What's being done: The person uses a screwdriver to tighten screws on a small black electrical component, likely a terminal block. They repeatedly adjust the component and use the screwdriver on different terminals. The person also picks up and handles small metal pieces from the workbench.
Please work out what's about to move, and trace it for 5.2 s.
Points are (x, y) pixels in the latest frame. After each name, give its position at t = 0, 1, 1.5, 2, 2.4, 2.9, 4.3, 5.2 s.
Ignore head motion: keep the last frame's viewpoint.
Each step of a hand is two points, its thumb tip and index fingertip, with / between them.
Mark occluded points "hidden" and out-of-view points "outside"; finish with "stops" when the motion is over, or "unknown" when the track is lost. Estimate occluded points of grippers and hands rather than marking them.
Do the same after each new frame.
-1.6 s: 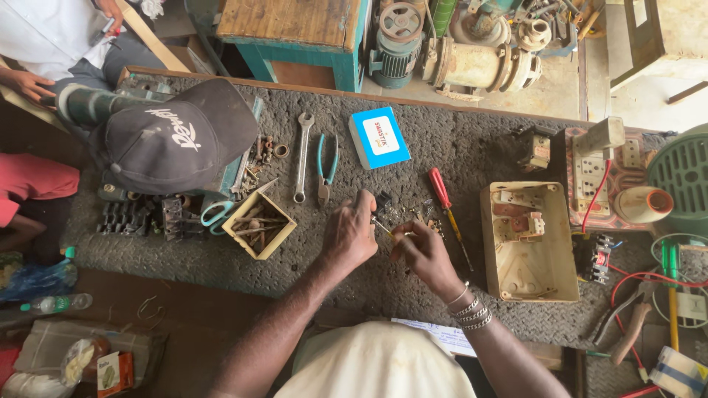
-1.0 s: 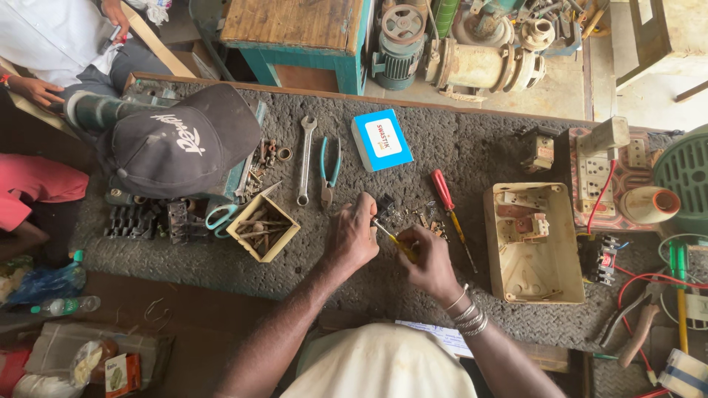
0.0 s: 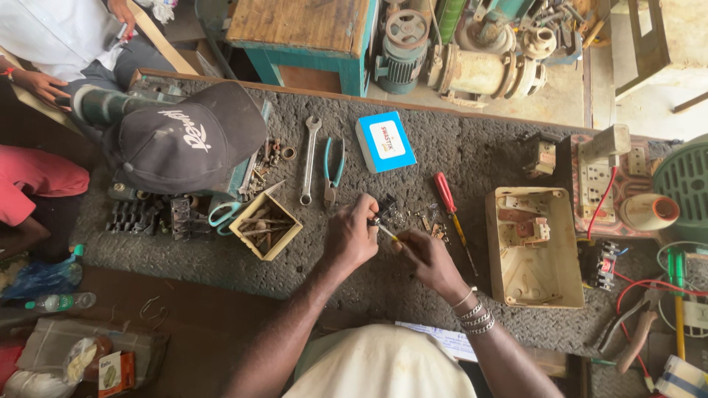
yellow-handled screwdriver: (397, 240) (394, 237) (382, 228) (386, 217) (386, 237) (403, 227) (417, 242) (419, 249)
black terminal block: (382, 211) (382, 239) (385, 214) (389, 208) (392, 213) stops
small metal contact piece: hidden (364, 240) (365, 233) (366, 226) (368, 233) (372, 242) (385, 241) (390, 246)
left hand: (374, 225)/(373, 209) (355, 239)/(352, 233) (351, 225)/(358, 224) (352, 224)/(357, 218) (363, 233)/(371, 230) (367, 239)/(370, 238) (378, 246)/(381, 231) (383, 253)/(387, 243)
right hand: (398, 248)/(397, 241) (383, 265)/(390, 210) (389, 241)/(378, 202) (386, 232)/(390, 187) (380, 244)/(381, 231) (389, 241)/(385, 234) (394, 251)/(394, 244) (394, 254)/(396, 247)

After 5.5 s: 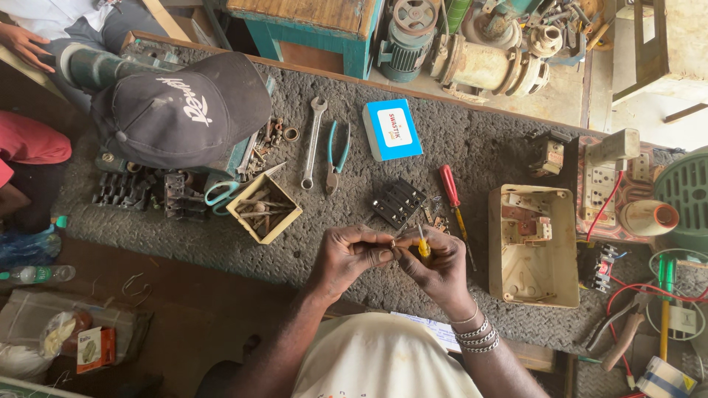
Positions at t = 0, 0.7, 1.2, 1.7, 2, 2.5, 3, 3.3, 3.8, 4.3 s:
yellow-handled screwdriver: (424, 245) (421, 255) (420, 258) (425, 253) (427, 259) (422, 258) (421, 256) (418, 252) (419, 245) (415, 253)
right hand: (396, 254)/(398, 246) (396, 258)/(397, 247) (395, 254)/(404, 244) (399, 248)/(405, 247) (399, 257)/(403, 249) (399, 261)/(407, 253) (399, 257)/(406, 253) (402, 252)/(411, 256) (399, 248)/(409, 251) (397, 259)/(398, 248)

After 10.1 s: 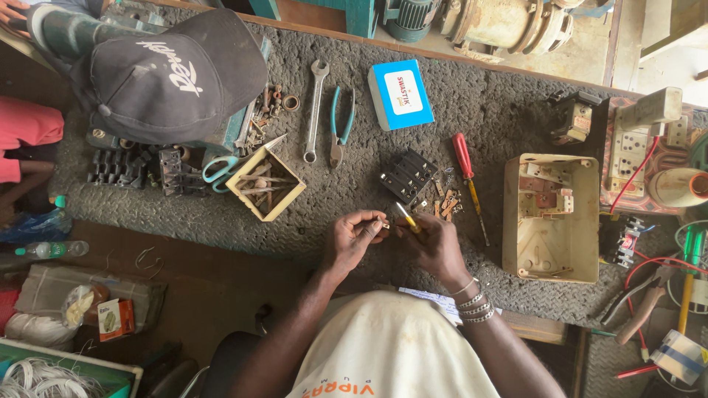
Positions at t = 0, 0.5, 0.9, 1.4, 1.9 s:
yellow-handled screwdriver: (410, 221) (450, 215) (483, 193) (465, 193) (417, 197)
right hand: (402, 235)/(399, 225) (447, 222)/(452, 214) (474, 203)/(472, 197) (459, 198)/(463, 196) (410, 205)/(418, 193)

